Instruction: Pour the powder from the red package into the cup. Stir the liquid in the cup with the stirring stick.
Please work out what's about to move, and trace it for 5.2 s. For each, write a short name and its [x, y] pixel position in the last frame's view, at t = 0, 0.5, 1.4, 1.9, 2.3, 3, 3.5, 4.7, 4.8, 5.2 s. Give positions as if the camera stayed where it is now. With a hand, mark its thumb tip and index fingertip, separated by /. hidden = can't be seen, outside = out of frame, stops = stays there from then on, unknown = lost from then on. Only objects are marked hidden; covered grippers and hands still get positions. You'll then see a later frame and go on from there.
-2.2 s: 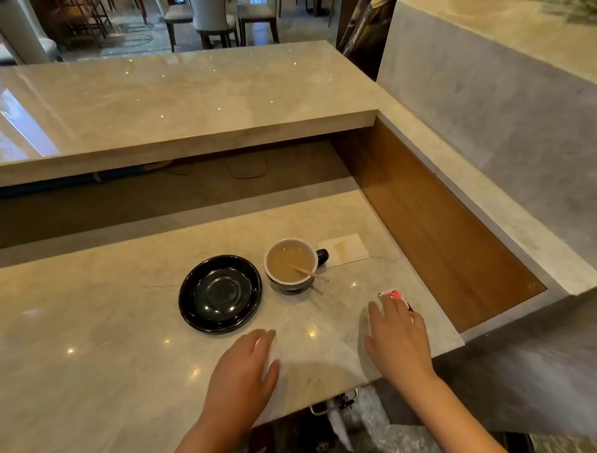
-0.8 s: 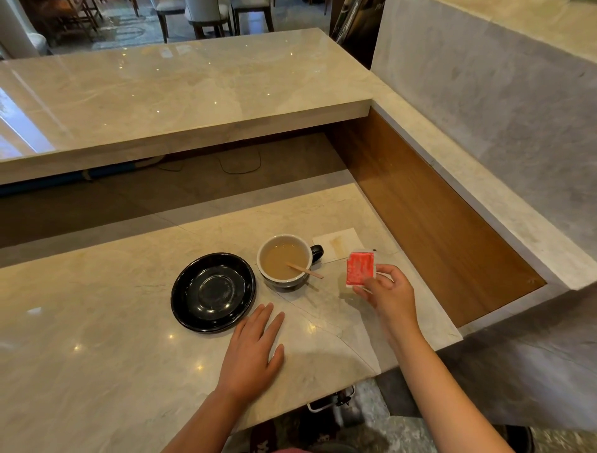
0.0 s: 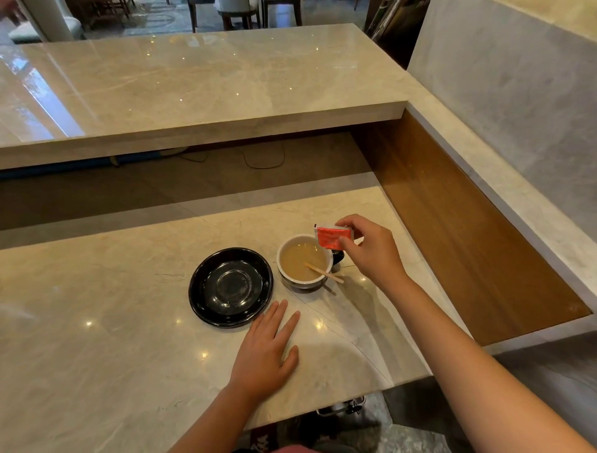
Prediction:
red powder packet: [333, 237] [325, 238] [403, 276] [412, 301] [408, 304] stops
wooden stirring stick: [324, 273] [324, 273] [324, 273] [324, 273] [324, 273] [320, 261] [330, 252] [326, 264] [322, 265] [324, 255]
right hand: [338, 236]/[336, 225] [332, 235]/[328, 224] [404, 285]/[408, 284] [407, 314]/[411, 313] [407, 313]/[405, 315] [327, 262]/[325, 259] [340, 248]/[334, 250] [338, 249]/[329, 256] [337, 250]/[326, 255] [340, 252]/[329, 251]

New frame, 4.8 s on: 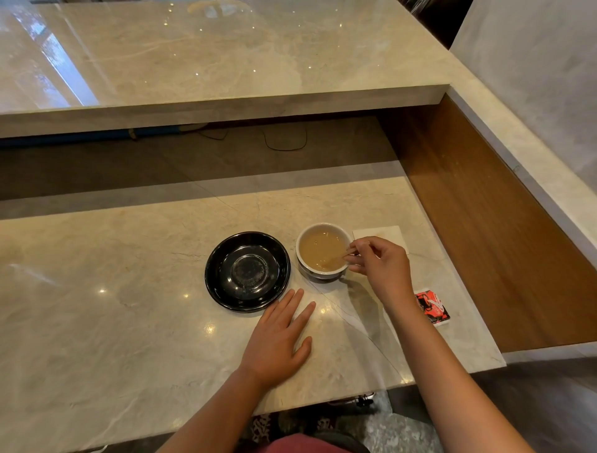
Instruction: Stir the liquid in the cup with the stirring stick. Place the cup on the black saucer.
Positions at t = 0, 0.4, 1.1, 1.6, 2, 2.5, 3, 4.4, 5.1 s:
wooden stirring stick: [343, 257] [346, 246] [347, 256] [341, 241] [353, 247] [333, 246] [353, 252] [388, 244] [380, 258]
right hand: [361, 242]/[349, 247] [364, 245]/[352, 243] [366, 242]/[354, 246] [364, 238]/[351, 237] [365, 234]/[358, 242] [353, 235]/[341, 237] [365, 245]/[357, 250] [399, 255]/[395, 246] [393, 307]/[389, 287]

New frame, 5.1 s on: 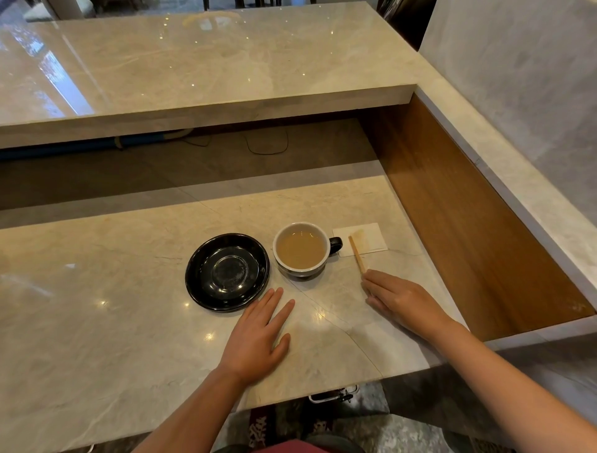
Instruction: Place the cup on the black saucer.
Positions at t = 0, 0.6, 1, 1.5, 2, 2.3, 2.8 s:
black and white coffee cup: [302, 249] [302, 249] [302, 249] [292, 250] [233, 247] [218, 257] [220, 262]
left hand: [289, 330]/[292, 296] [289, 331]/[292, 296] [291, 334]/[291, 295] [285, 343]/[287, 303] [278, 347]/[282, 308] [274, 349]/[278, 311] [275, 351]/[278, 311]
right hand: [370, 302]/[366, 282] [339, 282]/[338, 255] [294, 278]/[283, 219] [287, 275]/[280, 222] [228, 278]/[216, 221] [214, 286]/[201, 231] [217, 290]/[203, 237]

